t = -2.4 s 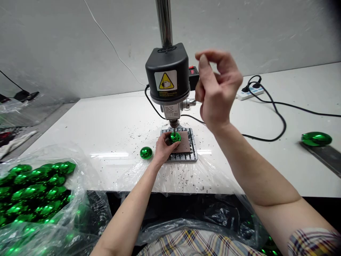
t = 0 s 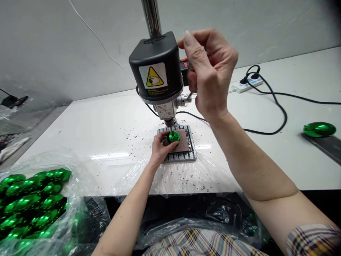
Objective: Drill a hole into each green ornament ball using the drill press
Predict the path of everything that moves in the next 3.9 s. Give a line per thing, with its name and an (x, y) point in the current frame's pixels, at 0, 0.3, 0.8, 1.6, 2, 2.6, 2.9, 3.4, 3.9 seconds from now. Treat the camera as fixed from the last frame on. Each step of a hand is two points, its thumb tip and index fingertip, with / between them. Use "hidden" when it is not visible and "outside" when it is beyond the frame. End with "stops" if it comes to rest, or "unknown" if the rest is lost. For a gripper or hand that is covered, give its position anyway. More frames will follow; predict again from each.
green ornament ball: (174, 137) (174, 137) (174, 136) (180, 191) (171, 206) hidden hidden hidden hidden
green ornament ball: hidden hidden hidden hidden hidden (74, 167) (142, 146) (167, 137) (174, 137)
drill press lever with red grip: (194, 90) (195, 100) (196, 111) (191, 92) stops
left hand: (177, 142)/(170, 133) (178, 142)/(171, 133) (178, 142)/(171, 133) (185, 199)/(177, 182) (55, 198)/(51, 193) (64, 167)/(70, 161) (138, 145)/(138, 144) (169, 138)/(162, 135) (177, 142)/(171, 133)
right hand: (188, 24)/(180, 49) (197, 71)/(184, 78) (193, 116)/(189, 110) (184, 40)/(182, 50) unknown

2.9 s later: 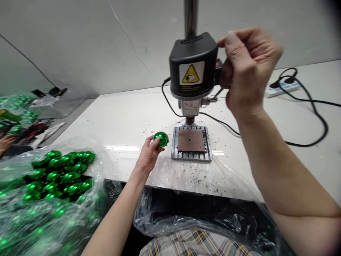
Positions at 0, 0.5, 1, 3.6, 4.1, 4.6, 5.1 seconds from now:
green ornament ball: (161, 139) (185, 134) (191, 135) hidden hidden hidden hidden
green ornament ball: hidden hidden hidden (85, 151) (174, 136) (189, 137) (191, 135)
drill press lever with red grip: (222, 89) (225, 87) (224, 87) hidden (223, 88) (228, 86) (233, 83)
left hand: (159, 137)/(157, 137) (187, 135)/(180, 132) (195, 140)/(188, 131) (92, 147)/(87, 148) (174, 135)/(170, 130) (194, 140)/(190, 131) (197, 140)/(188, 132)
right hand: (227, 35)/(223, 46) (238, 22)/(214, 46) (226, 33)/(219, 48) unknown

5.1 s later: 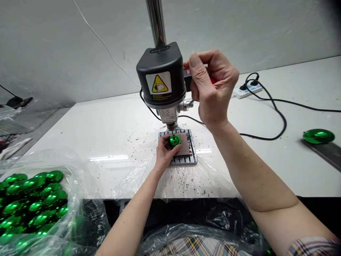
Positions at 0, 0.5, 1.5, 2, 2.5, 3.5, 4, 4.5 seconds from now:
green ornament ball: (175, 141) (175, 142) (182, 210) hidden hidden hidden hidden hidden
green ornament ball: hidden hidden hidden (55, 199) (109, 159) (175, 141) stops
drill press lever with red grip: (199, 94) (202, 114) (193, 98) hidden hidden (196, 92) (205, 106) (206, 122)
left hand: (180, 145)/(172, 138) (180, 145)/(171, 137) (190, 217)/(182, 195) (62, 202)/(58, 193) (100, 153)/(111, 152) (179, 146)/(172, 136) stops
right hand: (195, 56)/(185, 70) (195, 100)/(194, 98) (188, 50)/(188, 49) unknown

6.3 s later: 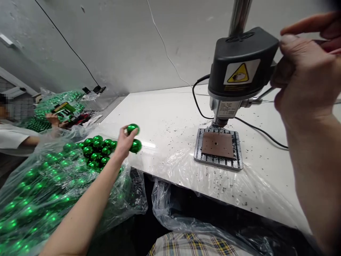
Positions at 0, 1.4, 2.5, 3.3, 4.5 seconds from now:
green ornament ball: (132, 129) (210, 135) (218, 137) (218, 137) (212, 196)
green ornament ball: (135, 146) (174, 133) stops
drill press lever with red grip: (268, 91) (276, 84) (299, 84) (290, 113) (270, 86)
left hand: (137, 130)/(132, 128) (213, 140)/(206, 130) (225, 144)/(214, 132) (226, 144)/(215, 132) (225, 218)/(217, 189)
right hand: (280, 46)/(282, 33) (281, 23)/(274, 32) (290, 51)/(284, 54) (274, 110)/(296, 102) (280, 32)/(275, 31)

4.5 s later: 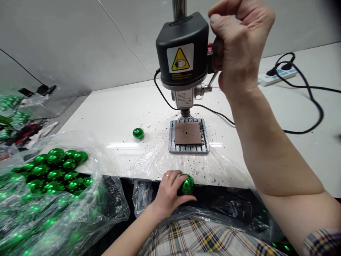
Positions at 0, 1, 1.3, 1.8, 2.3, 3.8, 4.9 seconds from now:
green ornament ball: (139, 133) (162, 131) (180, 129) (185, 127) (187, 126) (187, 128) (187, 202)
drill press lever with red grip: (215, 75) (215, 73) (217, 71) (216, 72) (222, 71) (225, 97) hidden
left hand: (198, 201)/(189, 177) (160, 129)/(160, 124) (182, 130)/(176, 124) (189, 133)/(182, 122) (192, 134)/(183, 123) (192, 134)/(184, 124) (196, 221)/(196, 198)
right hand: (213, 22)/(207, 19) (210, 19)/(209, 16) (214, 16)/(210, 17) (209, 15)/(207, 16) (214, 26)/(212, 33) (213, 88)/(213, 82) unknown

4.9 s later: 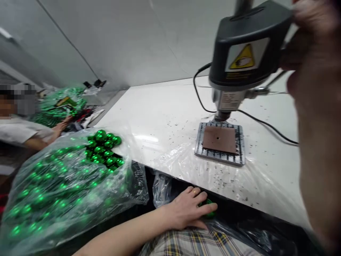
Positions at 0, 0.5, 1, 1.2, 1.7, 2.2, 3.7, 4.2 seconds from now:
green ornament ball: hidden (117, 161) (157, 132) (185, 131) (210, 128) (219, 130) stops
drill press lever with red grip: hidden hidden (278, 75) (279, 72) (286, 68) (288, 66) (305, 66) (310, 89)
left hand: (215, 231)/(218, 208) (116, 162)/(116, 159) (156, 131)/(158, 128) (183, 128)/(183, 122) (212, 129)/(205, 123) (223, 136)/(215, 125) stops

